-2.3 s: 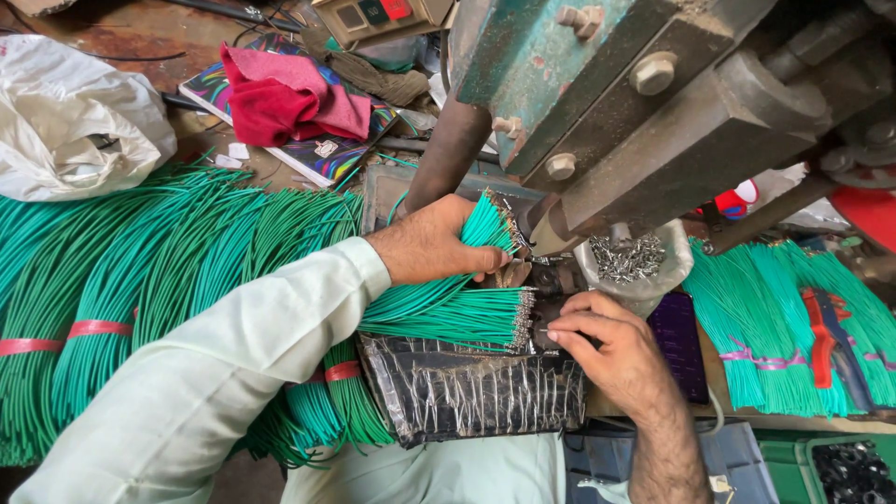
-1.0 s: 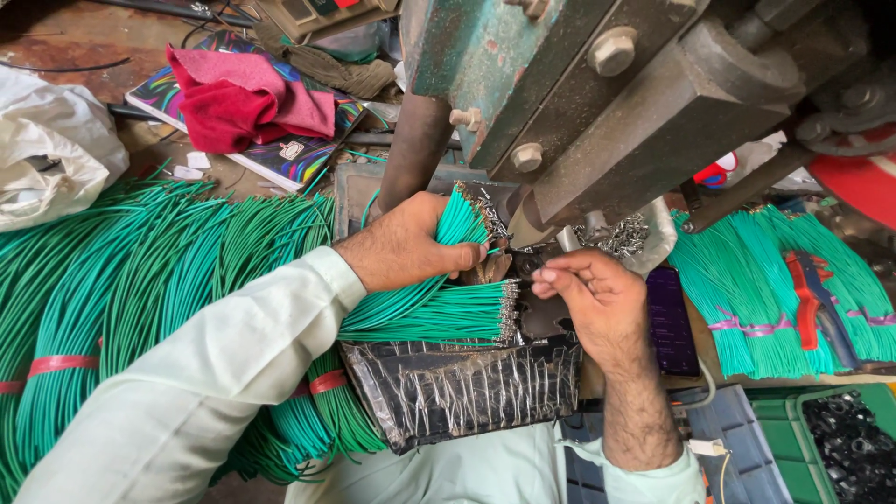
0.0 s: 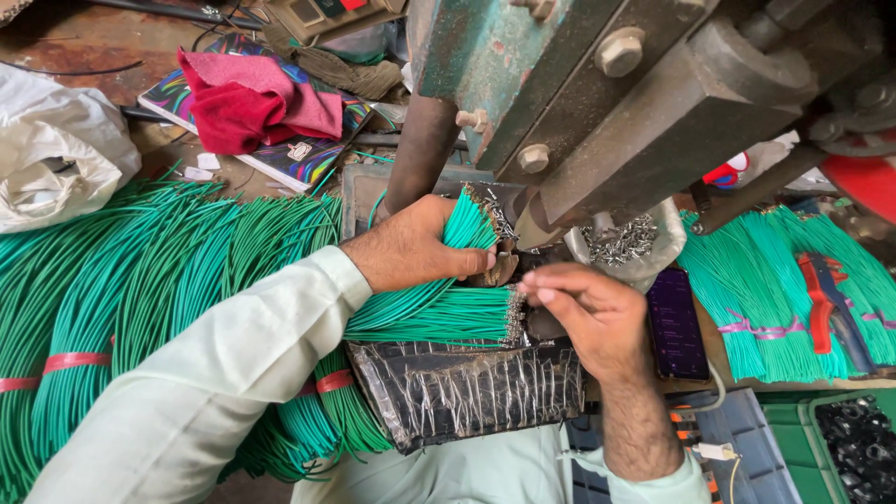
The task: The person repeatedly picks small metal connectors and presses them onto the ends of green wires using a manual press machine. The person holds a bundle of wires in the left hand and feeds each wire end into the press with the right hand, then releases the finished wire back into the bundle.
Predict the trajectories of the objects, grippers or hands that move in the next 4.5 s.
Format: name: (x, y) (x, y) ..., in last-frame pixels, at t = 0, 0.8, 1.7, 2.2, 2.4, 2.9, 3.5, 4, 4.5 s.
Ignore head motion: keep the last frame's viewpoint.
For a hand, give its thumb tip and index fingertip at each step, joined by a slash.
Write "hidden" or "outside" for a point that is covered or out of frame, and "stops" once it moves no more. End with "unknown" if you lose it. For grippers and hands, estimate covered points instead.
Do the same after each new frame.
small metal connector: hidden hidden (542, 344) (517, 256) (512, 256) (510, 255) hidden hidden hidden
right hand: (540, 293)/(535, 278) (528, 261)/(523, 253) (555, 343)/(551, 330) (541, 262)/(539, 249) (529, 259)/(526, 253) (527, 271)/(523, 259) (629, 233)/(630, 224) (573, 309)/(565, 294) (529, 263)/(526, 253)

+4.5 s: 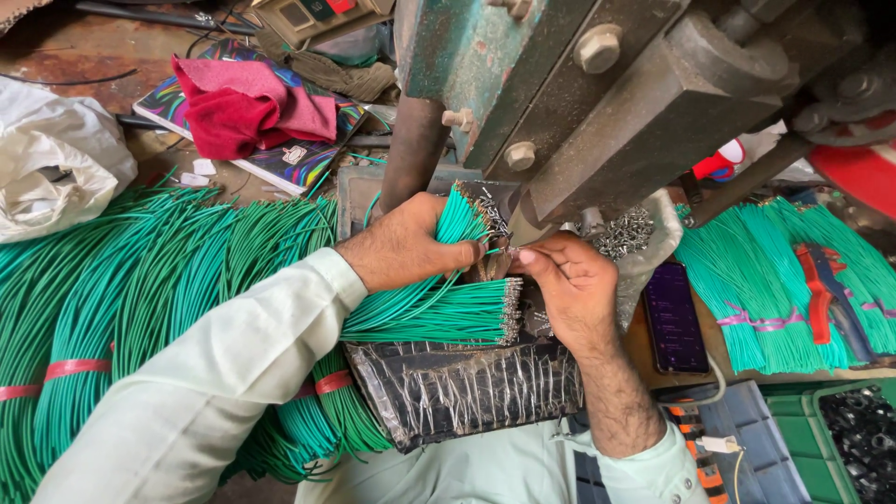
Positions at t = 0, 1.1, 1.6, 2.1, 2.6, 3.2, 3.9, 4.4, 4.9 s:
small metal connector: hidden (537, 315) (514, 251) (507, 255) hidden hidden hidden hidden hidden
small metal connector: hidden hidden hidden hidden (544, 311) (512, 252) (523, 288) hidden hidden
right hand: (525, 255)/(521, 246) (546, 321)/(547, 310) (535, 258)/(531, 246) (515, 256)/(514, 251) (557, 311)/(556, 300) (534, 253)/(528, 242) (544, 293)/(540, 281) (543, 266)/(535, 255) (518, 257)/(516, 251)

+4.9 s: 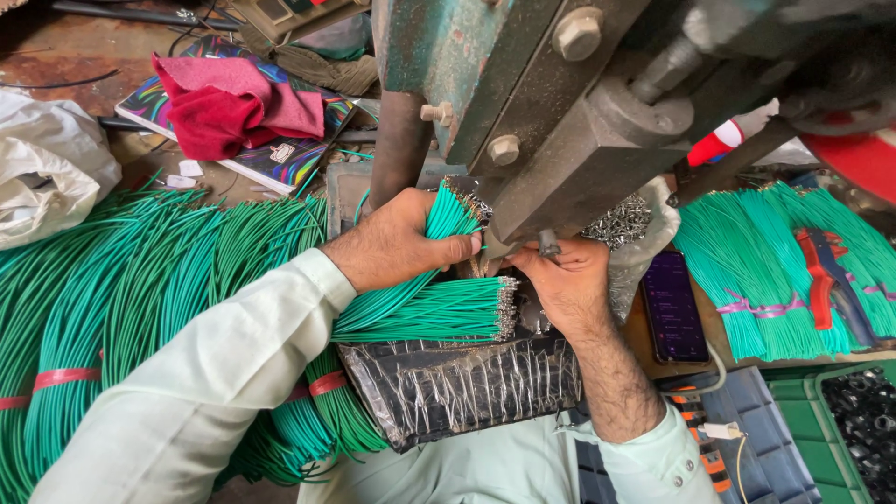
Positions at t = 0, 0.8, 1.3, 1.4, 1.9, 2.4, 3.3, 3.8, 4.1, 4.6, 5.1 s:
small metal connector: hidden (536, 267) (499, 245) (501, 247) hidden hidden hidden hidden hidden hidden hidden
small metal connector: hidden hidden hidden hidden hidden hidden (537, 326) (505, 246) (499, 244) hidden hidden
left hand: (476, 248)/(473, 247) (475, 249)/(472, 249) (478, 248)/(471, 251) (476, 249)/(470, 253) (476, 253)/(471, 251) (474, 250)/(474, 248) (475, 256)/(474, 253) (473, 249)/(473, 250) (479, 249)/(474, 250) (476, 269)/(474, 256) (473, 256)/(473, 252)
right hand: (510, 251)/(508, 245) (546, 269)/(541, 260) (510, 250)/(506, 240) (511, 250)/(508, 242) (550, 303)/(544, 290) (529, 256)/(524, 245) (549, 331)/(544, 313) (527, 251)/(522, 240) (510, 250)/(508, 244) (562, 237)/(556, 227) (626, 213)/(624, 203)

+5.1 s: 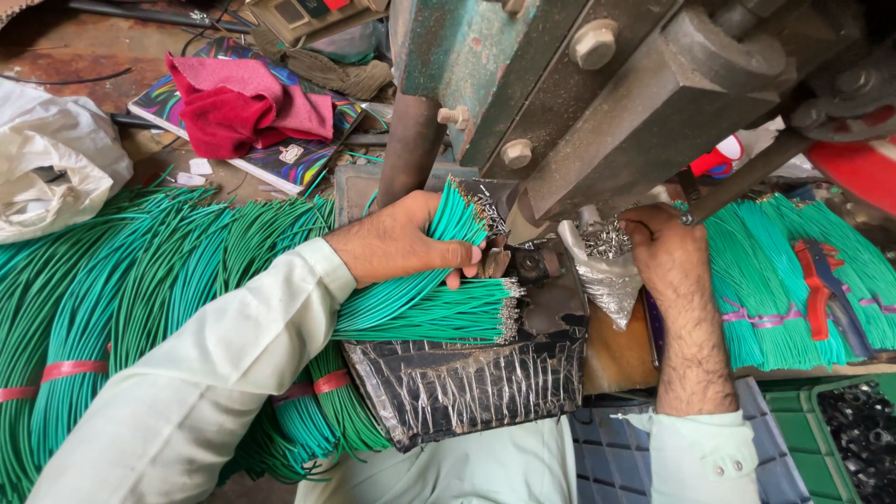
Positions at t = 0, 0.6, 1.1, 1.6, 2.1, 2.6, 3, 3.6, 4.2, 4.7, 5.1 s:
small metal connector: hidden hidden hidden hidden hidden hidden (562, 310) (503, 254) (514, 279) hidden hidden
small metal connector: hidden hidden hidden hidden hidden hidden hidden hidden hidden (541, 265) (508, 253)
right hand: (628, 223)/(625, 213) (566, 310)/(550, 292) (543, 259)/(538, 246) (514, 256)/(513, 251) (551, 306)/(546, 291) (568, 314)/(563, 300) (568, 315)/(568, 306) (517, 258)/(514, 248) (537, 282)/(531, 268) (548, 274)/(542, 263) (521, 255)/(518, 247)

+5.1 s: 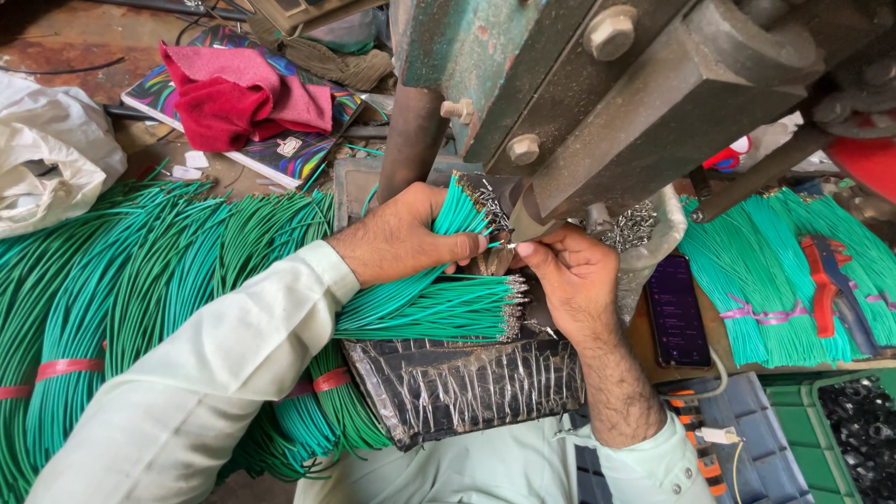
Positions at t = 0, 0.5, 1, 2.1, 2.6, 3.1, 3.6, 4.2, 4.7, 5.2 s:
right hand: (524, 249)/(521, 241) (521, 247)/(517, 239) (522, 246)/(515, 236) (531, 266)/(526, 252) (551, 295)/(544, 277) (525, 247)/(521, 241) (517, 254)/(515, 244) (554, 280)/(547, 267) (521, 251)/(516, 242) (535, 274)/(528, 260)

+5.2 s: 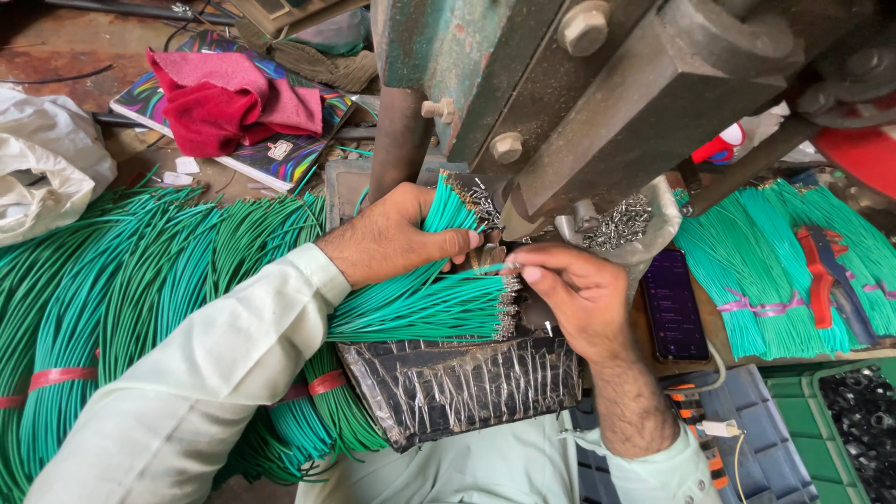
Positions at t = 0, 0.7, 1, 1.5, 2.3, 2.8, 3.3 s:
left hand: (477, 243)/(476, 246) (474, 249)/(469, 254) (476, 249)/(471, 254) (477, 268)/(476, 253) (476, 254)/(479, 253) (476, 263)/(477, 257) (472, 253)/(473, 256)
right hand: (530, 272)/(523, 259) (530, 255)/(522, 245) (513, 247)/(508, 239) (567, 237)/(562, 227) (566, 297)/(556, 286) (564, 277)/(565, 264) (513, 246)/(511, 233)

